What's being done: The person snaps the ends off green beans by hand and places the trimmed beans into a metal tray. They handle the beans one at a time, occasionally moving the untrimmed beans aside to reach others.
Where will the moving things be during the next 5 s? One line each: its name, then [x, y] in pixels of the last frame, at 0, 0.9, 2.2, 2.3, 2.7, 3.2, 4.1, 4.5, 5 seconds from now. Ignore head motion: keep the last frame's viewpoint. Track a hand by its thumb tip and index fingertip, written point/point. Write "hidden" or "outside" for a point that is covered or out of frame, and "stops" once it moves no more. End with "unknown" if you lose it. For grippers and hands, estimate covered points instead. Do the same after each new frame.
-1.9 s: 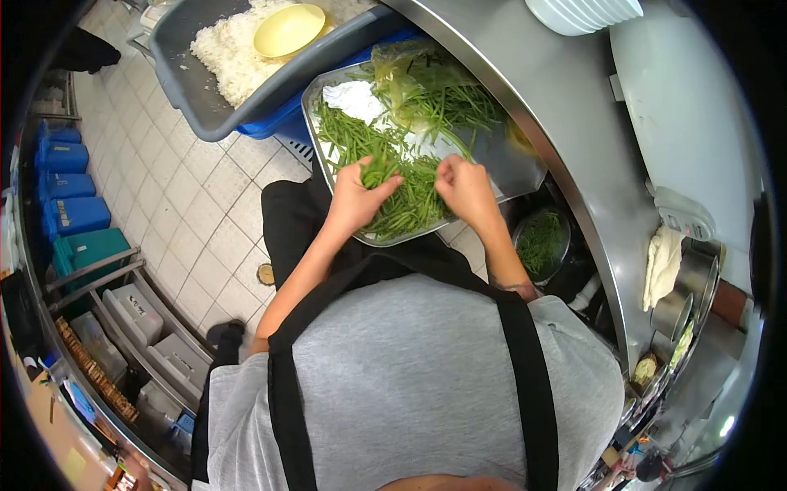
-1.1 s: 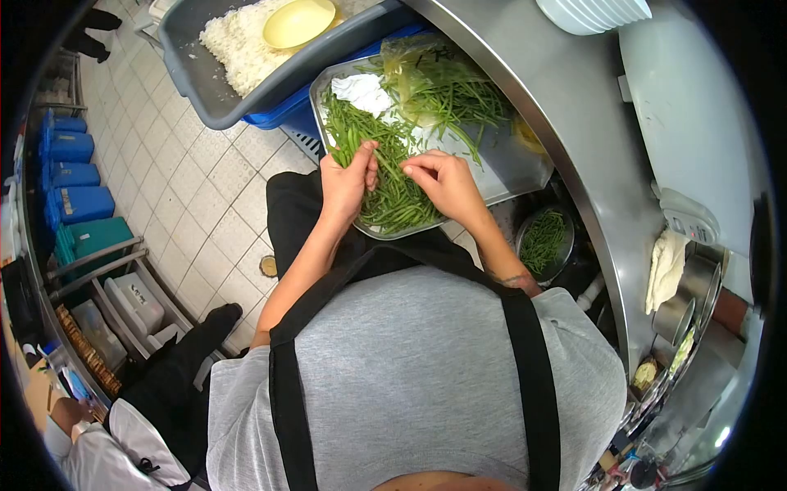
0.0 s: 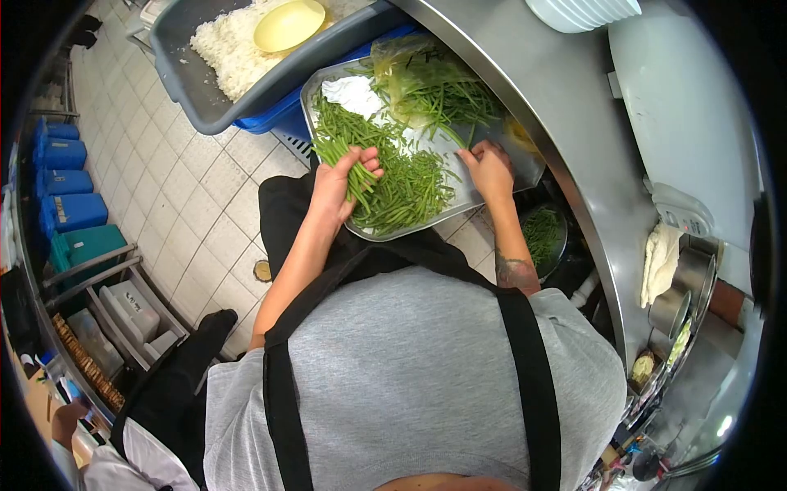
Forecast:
bunch of green beans: [348, 167] [389, 173] [373, 164] [373, 164] [362, 165] [358, 165] [351, 171] [345, 167] [328, 164]
green bean: [454, 137] [409, 174] [406, 163] [407, 163] [397, 167] [391, 161] [377, 160] [378, 169] [367, 161]
left hand: [357, 146]/[358, 150] [391, 181]/[398, 159] [401, 166]/[402, 169] [400, 166]/[401, 171] [388, 165]/[390, 167] [367, 150]/[379, 150] [358, 144]/[362, 139] [349, 141]/[354, 138] [324, 138]/[334, 138]
right hand: [463, 150]/[476, 154] [427, 177]/[427, 173] [415, 150]/[411, 153] [420, 147]/[413, 149] [417, 162]/[415, 158] [409, 147]/[399, 152] [399, 157]/[397, 153] [398, 176]/[395, 175] [410, 161]/[402, 162]

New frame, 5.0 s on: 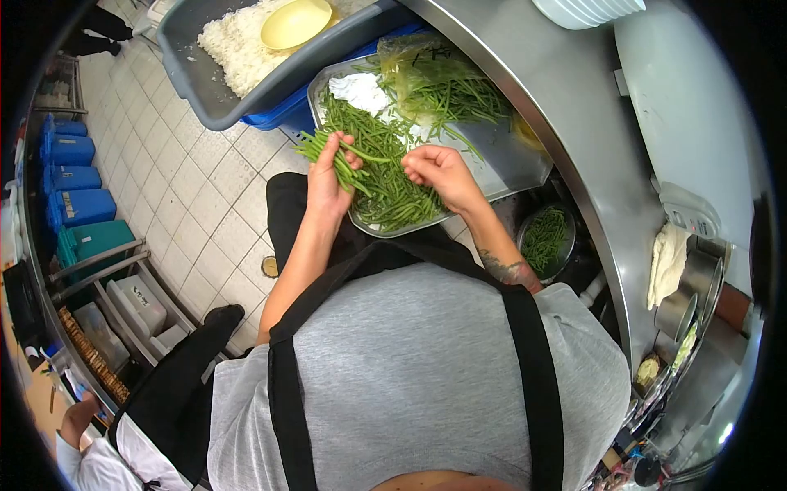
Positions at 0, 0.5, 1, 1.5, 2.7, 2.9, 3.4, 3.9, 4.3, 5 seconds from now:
bunch of green beans: [334, 160] [359, 162] [408, 169] [362, 161] [368, 153] [389, 161] [402, 162] [390, 157] [343, 142] [355, 151]
green bean: [464, 139] [467, 142] [426, 169] [399, 150] hidden hidden hidden hidden hidden hidden
green bean: hidden hidden hidden hidden [452, 127] [446, 140] [418, 152] [411, 154] [382, 155] [391, 151]
left hand: [330, 134]/[340, 134] [376, 146]/[372, 146] [410, 177]/[407, 156] [382, 144]/[389, 149] [393, 156]/[392, 158] [406, 168]/[400, 159] [407, 172]/[404, 165] [409, 162]/[404, 157] [368, 134]/[370, 141] [380, 145]/[378, 147]
right hand: [416, 158]/[408, 158] [481, 161]/[488, 159] [440, 170]/[442, 170] [426, 156]/[420, 153] [464, 135]/[468, 128] [455, 152]/[462, 146] [429, 162]/[428, 153] [421, 158]/[420, 151] [406, 169]/[403, 164] [403, 154]/[395, 156]

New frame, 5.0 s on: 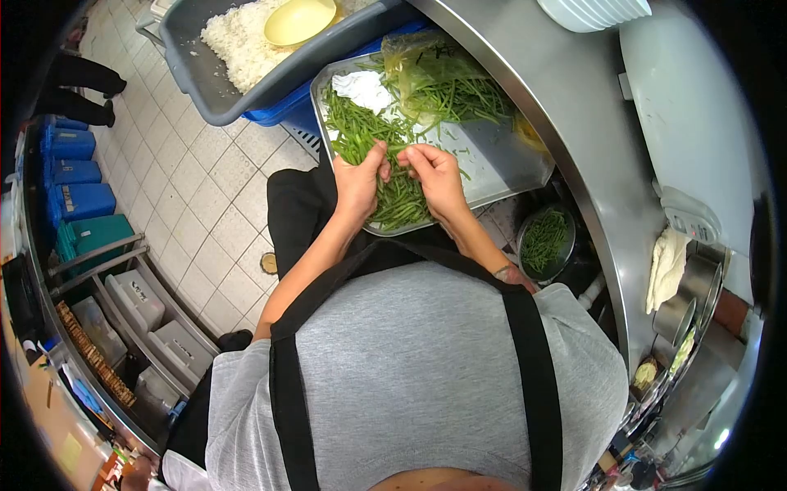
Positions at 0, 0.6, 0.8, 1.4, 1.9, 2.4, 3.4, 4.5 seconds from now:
bunch of green beans: [358, 149] [359, 173] [361, 170] [374, 154] [409, 178] [358, 166] [371, 178] [511, 211]
green bean: hidden hidden hidden [442, 128] [421, 165] [400, 159] hidden hidden
left hand: [382, 144]/[381, 145] [367, 148]/[369, 148] [373, 150]/[371, 149] [399, 163]/[397, 165] [408, 181]/[413, 164] [374, 144]/[382, 147] [378, 147]/[383, 149] [479, 250]/[480, 250]
right hand: [406, 153]/[398, 155] [442, 130]/[440, 123] [424, 158]/[424, 150] [452, 127]/[456, 127] [438, 179]/[441, 176] [425, 166]/[427, 163] [412, 173]/[409, 163] [523, 190]/[515, 193]

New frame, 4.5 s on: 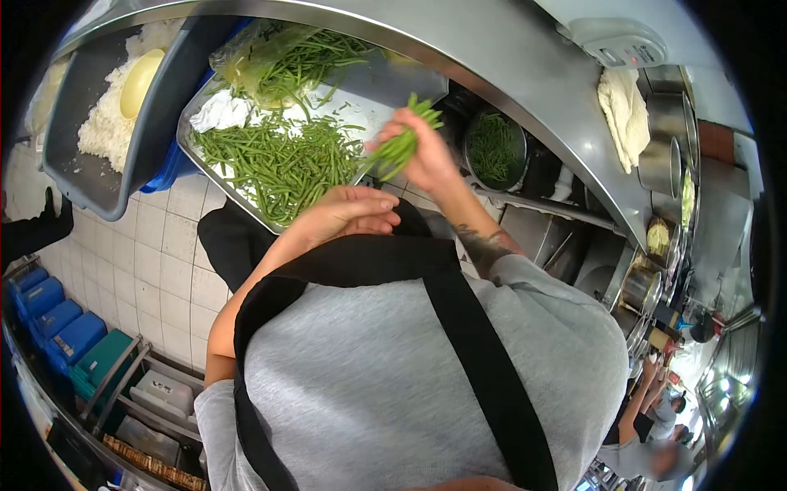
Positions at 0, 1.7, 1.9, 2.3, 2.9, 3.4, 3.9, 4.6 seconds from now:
green bean: hidden hidden hidden [295, 124] [267, 140] [257, 173] [228, 165] hidden

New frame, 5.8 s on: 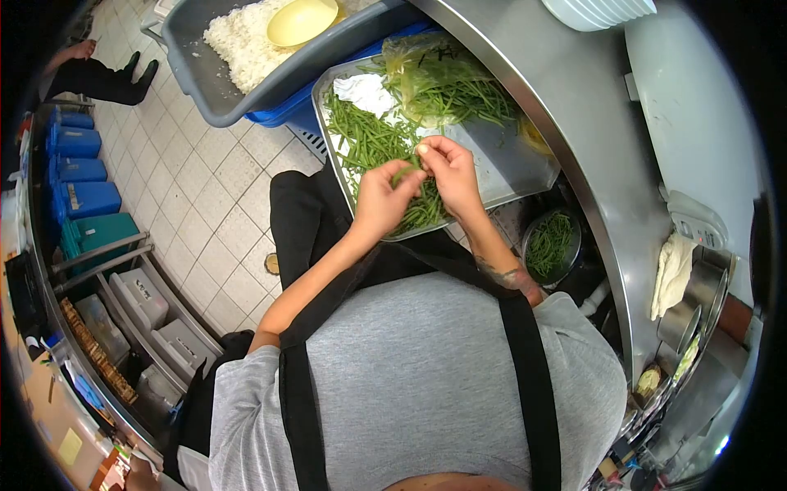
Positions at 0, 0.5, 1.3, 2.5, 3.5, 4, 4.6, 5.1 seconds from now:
small bunch of green beans: [401, 177] [355, 155] [355, 159] [367, 159] [359, 157] [377, 170] [386, 175] [399, 176]
green bean: [417, 160] [395, 168] hidden hidden hidden hidden hidden hidden
green bean: hidden hidden [419, 154] [405, 159] [396, 162] hidden hidden hidden
green bean: hidden hidden hidden hidden hidden [431, 125] [422, 130] [415, 162]
left hand: [417, 174]/[417, 176] [372, 146]/[378, 152] [347, 146]/[357, 151] [387, 152]/[398, 159] [368, 155]/[377, 170] [391, 166]/[391, 173] [401, 176]/[397, 167] [413, 182]/[411, 170]
right hand: [424, 147]/[416, 149] [419, 162]/[413, 167] [435, 156]/[436, 153] [421, 158]/[424, 159] [419, 151]/[420, 161] [443, 120]/[442, 114] [436, 125]/[436, 120] [416, 157]/[416, 155]

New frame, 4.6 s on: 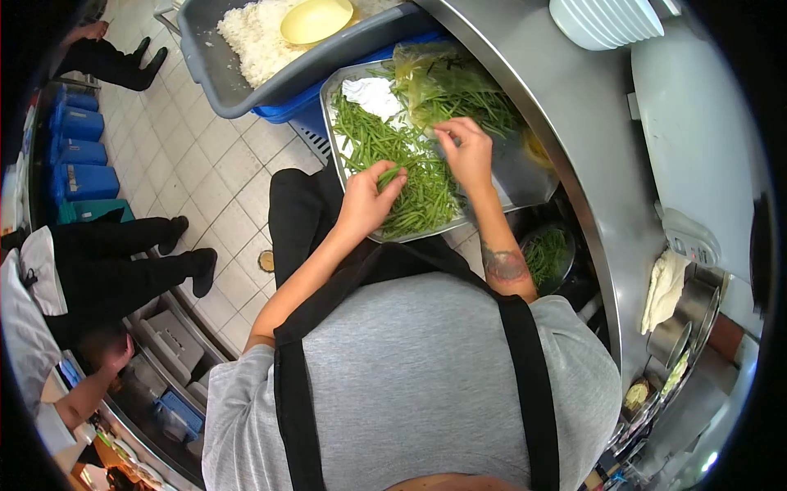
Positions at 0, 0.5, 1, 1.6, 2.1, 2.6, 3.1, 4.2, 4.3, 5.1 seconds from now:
small bunch of green beans: [389, 178] [402, 179] [403, 186] [395, 177] [398, 180] [398, 182] [361, 150] [347, 151] [347, 151] [356, 155]
green bean: [427, 136] [418, 166] [424, 167] [413, 175] [410, 169] [410, 175] [388, 168] [391, 147] [385, 156] [392, 149]
left hand: [404, 180]/[400, 171] [415, 186]/[414, 174] [421, 189]/[427, 198] [410, 177]/[415, 189] [414, 182]/[416, 199] [414, 187]/[412, 201] [374, 143]/[382, 158] [363, 140]/[374, 143] [363, 141]/[373, 143] [373, 145]/[383, 144]
right hand: [441, 132]/[441, 127] [420, 162]/[420, 160] [432, 146]/[427, 142] [425, 171]/[422, 169] [421, 156]/[414, 158] [416, 166]/[411, 172] [414, 169]/[403, 169] [419, 156]/[411, 153] [407, 166]/[401, 160] [404, 158]/[399, 158]

